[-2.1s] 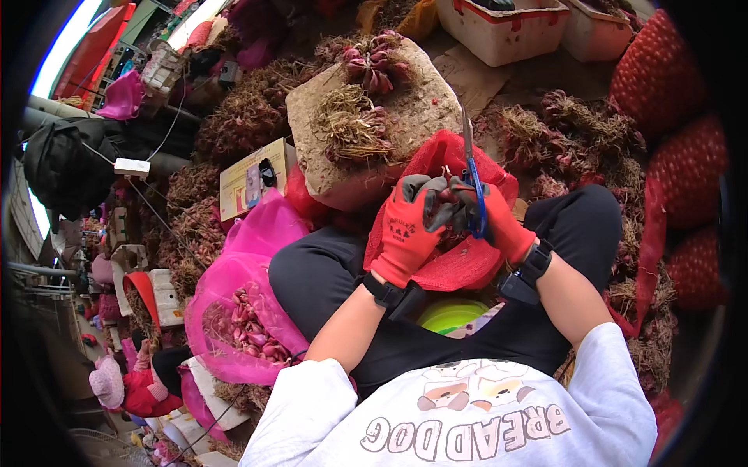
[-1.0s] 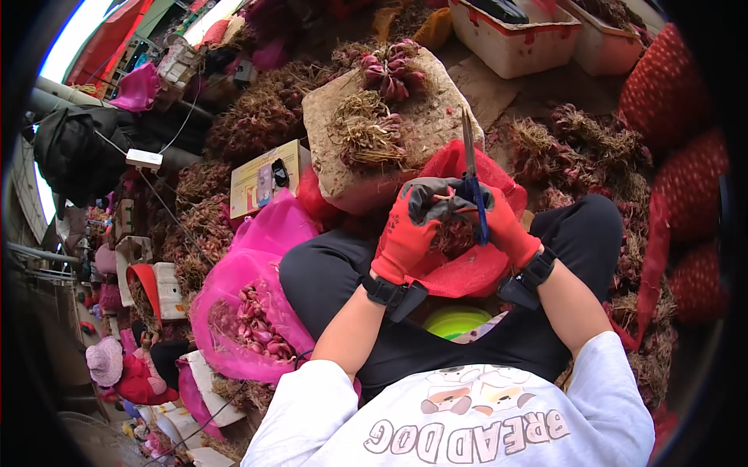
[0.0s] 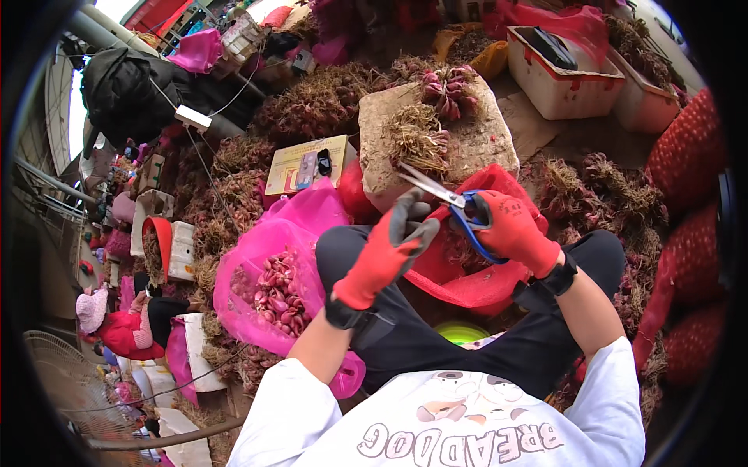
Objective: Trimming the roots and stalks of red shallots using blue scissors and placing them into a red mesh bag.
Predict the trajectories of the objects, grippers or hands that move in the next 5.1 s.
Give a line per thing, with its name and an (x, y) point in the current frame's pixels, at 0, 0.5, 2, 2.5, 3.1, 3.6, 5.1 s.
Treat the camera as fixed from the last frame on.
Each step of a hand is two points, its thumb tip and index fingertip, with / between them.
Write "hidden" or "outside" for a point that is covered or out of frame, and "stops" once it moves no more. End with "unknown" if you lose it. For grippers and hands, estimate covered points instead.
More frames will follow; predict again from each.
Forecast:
blue-handled scissors: (456, 203) (480, 175) (461, 187) (447, 182) (445, 184) (482, 179) (511, 200)
plump red shallot: hidden hidden (394, 156) (399, 159) (398, 156) (468, 212) (480, 224)
left hand: (426, 224)/(425, 201) (462, 189)/(457, 186) (395, 152)/(398, 150) (400, 159)/(401, 156) (399, 157)/(400, 150) (459, 199)/(468, 194) (468, 208)/(487, 214)
right hand: (460, 225)/(467, 209) (485, 192)/(493, 179) (458, 184)/(448, 194) (443, 184)/(438, 192) (443, 187)/(439, 205) (477, 195)/(466, 202) (496, 221)/(492, 210)

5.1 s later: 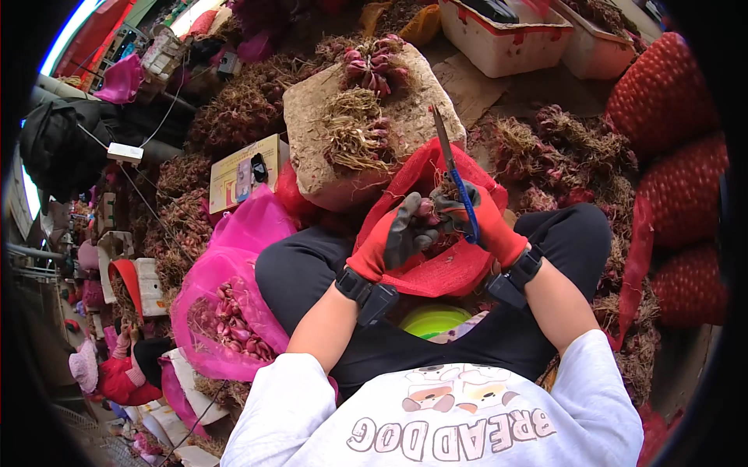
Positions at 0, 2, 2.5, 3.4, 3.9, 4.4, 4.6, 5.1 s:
blue-handled scissors: (456, 177) (446, 211) (448, 206) (450, 210) (444, 211) (464, 188) (445, 193) (445, 191)
plump red shallot: (425, 210) (395, 184) (388, 181) (391, 184) (384, 187) (413, 200) (420, 209) (428, 200)
left hand: (407, 196)/(432, 197) (393, 195)/(393, 170) (386, 191)/(382, 163) (390, 192)/(388, 164) (371, 182)/(386, 172) (411, 207)/(414, 183) (416, 211)/(424, 196) (415, 205)/(425, 195)
right hand: (442, 205)/(437, 191) (444, 231)/(458, 213) (445, 227)/(458, 213) (452, 232)/(465, 213) (448, 231)/(457, 209) (450, 213)/(445, 211) (438, 216)/(429, 211) (434, 214)/(433, 192)

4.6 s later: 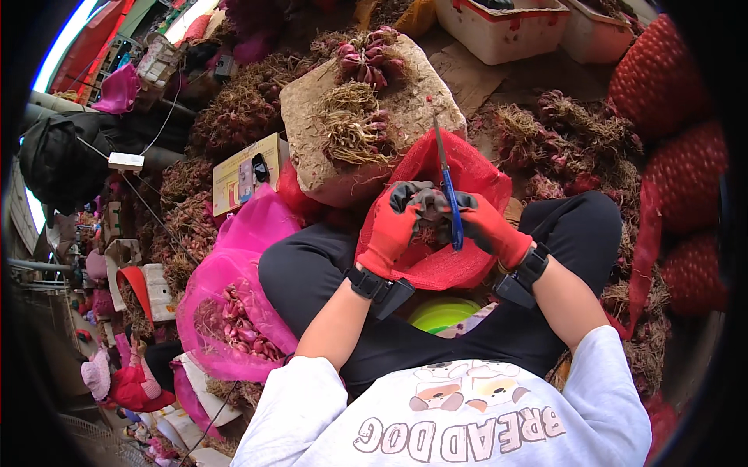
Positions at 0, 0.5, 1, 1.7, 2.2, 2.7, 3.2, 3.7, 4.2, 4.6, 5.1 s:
blue-handled scissors: (448, 183) (448, 182) (461, 172) (468, 169) (471, 161) (481, 150) (472, 160) (464, 163) (448, 170) (461, 165) (461, 168)
plump red shallot: (423, 201) (431, 191) (436, 196) (441, 190) (440, 184) (445, 171) (441, 177) (435, 193) (433, 203) (437, 193) (441, 198)
left hand: (419, 202)/(426, 187) (417, 197)/(427, 186) (420, 203)/(425, 200) (437, 226)/(445, 211) (438, 212)/(427, 187) (435, 208)/(431, 192) (444, 226)/(442, 206) (426, 201)/(430, 184) (413, 203)/(418, 197) (425, 201)/(433, 193) (423, 195)/(435, 193)
right hand: (441, 207)/(433, 202) (437, 205)/(435, 182) (446, 200)/(439, 183) (461, 183)/(453, 177) (458, 183)/(452, 171) (464, 175)/(457, 159) (454, 182)/(447, 166) (451, 188)/(440, 172) (442, 198)/(435, 186) (450, 187)/(441, 178) (453, 184)/(445, 183)

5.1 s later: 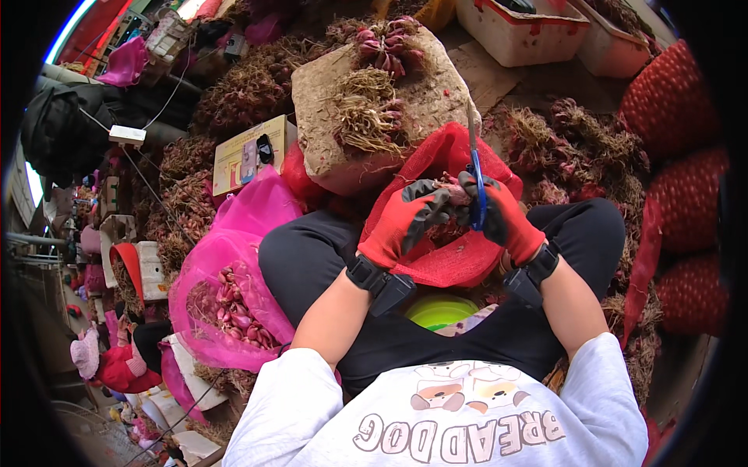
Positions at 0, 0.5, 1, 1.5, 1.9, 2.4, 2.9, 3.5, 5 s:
blue-handled scissors: (476, 166) (463, 169) (497, 161) (487, 155) (478, 165) (494, 154) (471, 171) (476, 172) (444, 192)
plump red shallot: (453, 194) (445, 184) (467, 171) (456, 181) (453, 185) (459, 181) (456, 197) (459, 207) (440, 211)
left hand: (436, 189)/(448, 189) (443, 204)/(448, 197) (452, 198)/(449, 186) (441, 185)/(434, 174) (443, 191)/(437, 180) (457, 202)/(450, 174) (446, 212)/(442, 196) (447, 224)/(452, 201) (442, 218)/(438, 208)
right hand: (467, 181)/(458, 179) (450, 189)/(460, 173) (485, 168)/(475, 169) (468, 174)/(466, 165) (462, 177)/(462, 164) (480, 168)/(470, 162) (461, 188)/(455, 187) (471, 183)/(459, 183) (446, 222)/(442, 190)

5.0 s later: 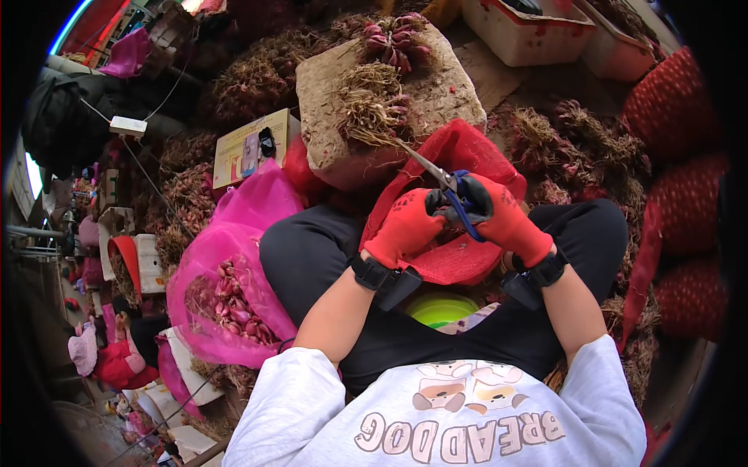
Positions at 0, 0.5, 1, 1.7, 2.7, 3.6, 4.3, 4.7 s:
blue-handled scissors: (450, 188) (499, 163) (470, 186) (478, 183) (475, 154) (478, 155) (478, 175) (463, 182)
plump red shallot: (445, 208) (460, 196) (399, 151) (398, 155) (437, 176) (454, 183) (458, 207) (420, 169)
left hand: (446, 215)/(442, 204) (448, 192)/(466, 192) (391, 152)/(401, 144) (389, 160)/(404, 145) (428, 193)/(440, 164) (441, 184)/(442, 159) (439, 199)/(443, 190) (418, 174)/(426, 155)
right hand: (451, 219)/(448, 186) (474, 191)/(466, 162) (478, 203)/(481, 189) (486, 198)/(487, 182) (463, 182)/(461, 159) (467, 178)/(460, 169) (470, 209)/(459, 194) (471, 205)/(467, 184)

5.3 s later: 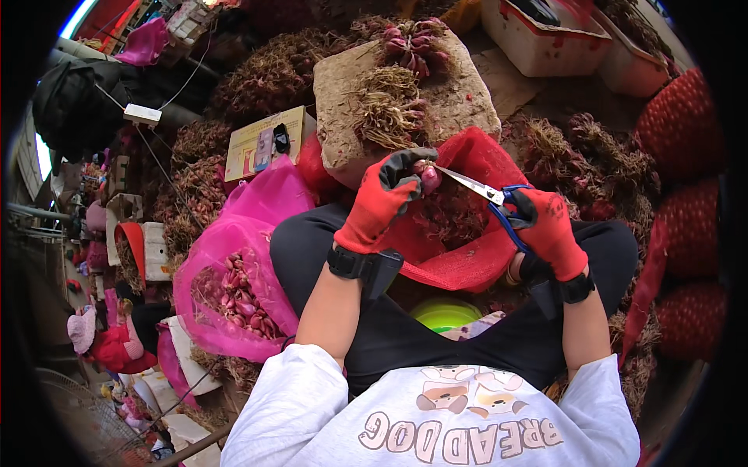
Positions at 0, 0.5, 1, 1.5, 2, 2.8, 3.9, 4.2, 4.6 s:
blue-handled scissors: (494, 197) (495, 196) (496, 196) (478, 171) (479, 170) (458, 187) (473, 181) (485, 175) (498, 156)
plump red shallot: (427, 176) (423, 175) (424, 176) (452, 194) (455, 200) (455, 221) (466, 217) (460, 202) (461, 191)
left hand: (418, 180)/(427, 156) (419, 179)/(423, 157) (418, 182)/(424, 159) (457, 207)/(459, 186) (459, 199)/(464, 189) (439, 214)/(445, 211) (448, 207)/(455, 200) (465, 209)/(468, 188) (455, 198)/(461, 177)

